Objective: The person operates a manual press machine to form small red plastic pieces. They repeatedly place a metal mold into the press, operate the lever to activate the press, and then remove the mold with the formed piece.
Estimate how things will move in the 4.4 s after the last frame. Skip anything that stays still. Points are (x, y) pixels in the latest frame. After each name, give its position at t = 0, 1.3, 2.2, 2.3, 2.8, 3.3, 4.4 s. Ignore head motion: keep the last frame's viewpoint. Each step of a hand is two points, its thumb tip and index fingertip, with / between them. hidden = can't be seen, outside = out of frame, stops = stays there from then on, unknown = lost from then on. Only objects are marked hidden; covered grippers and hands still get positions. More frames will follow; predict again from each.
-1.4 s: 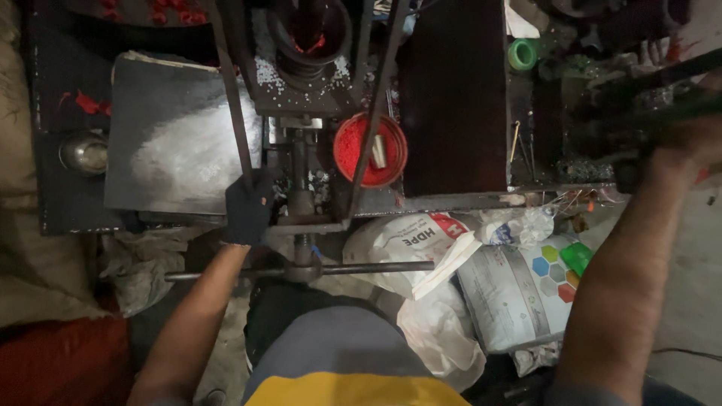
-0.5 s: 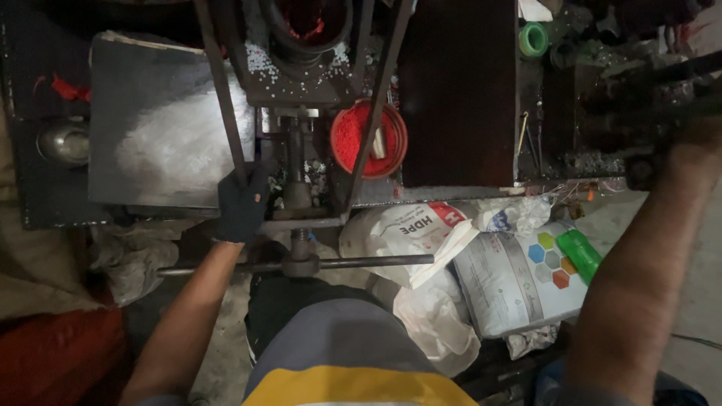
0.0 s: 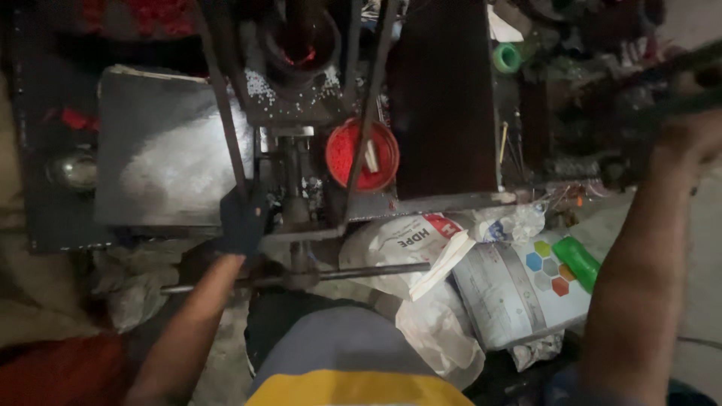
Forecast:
steel mold half with cavity: (287, 136) (287, 136) hidden hidden hidden hidden (177, 184)
steel vise screw crossbar handle: (298, 277) (322, 270) (308, 292) (323, 292) stops
dark metal press lever: (670, 99) (631, 116) hidden hidden hidden hidden hidden
left hand: (261, 184)/(263, 200) (228, 276)/(225, 261) (226, 258)/(237, 257) (201, 232)/(212, 229) (241, 200)/(224, 170) (266, 143)/(249, 119) (171, 176)/(166, 167)
right hand: (657, 73)/(670, 80) (469, 239)/(455, 235) (163, 312)/(173, 305) (192, 289)/(203, 286) (291, 202)/(290, 206) (321, 156)/(325, 147) (168, 202)/(197, 153)

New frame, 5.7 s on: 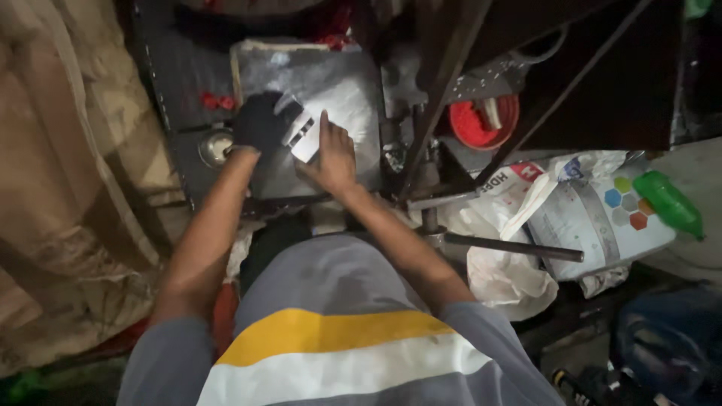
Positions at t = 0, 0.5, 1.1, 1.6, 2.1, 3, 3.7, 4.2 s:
steel mold half with guide pins: (289, 117) (292, 125) (289, 123) (289, 123) (289, 123) (289, 123) (298, 126) (305, 116)
steel mold half with cavity: (308, 141) (332, 159) (340, 166) (344, 163) (341, 163) (343, 169) (332, 156) (327, 133)
small red molded plastic piece: hidden (325, 153) (340, 164) (342, 163) (342, 163) hidden hidden hidden
left hand: (300, 112)/(280, 96) (294, 90)/(277, 95) (339, 199)/(315, 169) (350, 182)/(330, 155) (340, 187)/(324, 161) (273, 123)/(265, 106) (294, 105)/(295, 91) (326, 146)/(287, 94)
right hand: (298, 165)/(330, 112) (323, 182)/(344, 134) (356, 178)/(362, 164) (344, 174)/(350, 166) (352, 164)/(350, 165) (335, 191)/(358, 148) (318, 174)/(344, 125) (330, 167)/(346, 131)

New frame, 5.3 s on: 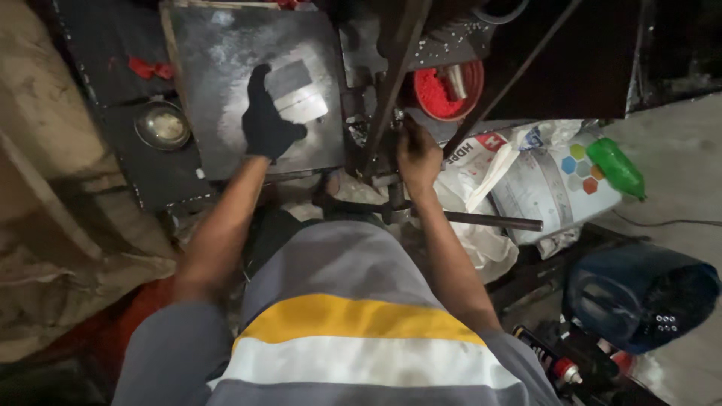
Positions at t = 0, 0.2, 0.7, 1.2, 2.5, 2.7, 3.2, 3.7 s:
steel mold half with guide pins: (289, 81) (313, 49) (354, 28) hidden hidden hidden hidden hidden
steel mold half with cavity: (302, 105) (324, 74) (357, 53) (372, 51) hidden hidden hidden (409, 65)
steel vise screw crossbar handle: (429, 214) (429, 214) (429, 214) (429, 214) (450, 224) (446, 219) (423, 212) (433, 209)
left hand: (308, 131)/(264, 65) (327, 104)/(286, 33) (361, 70)/(348, 27) (373, 69)/(356, 26) (357, 213)/(343, 209) (352, 222)/(333, 220) (338, 242)/(318, 223) (389, 135)/(385, 128)
right hand: (405, 130)/(409, 117) (405, 129)/(407, 119) (403, 125)/(405, 112) (401, 126)/(405, 119) (594, 264)/(585, 235) (576, 191)/(554, 199) (502, 165)/(513, 178) (655, 129)/(654, 127)

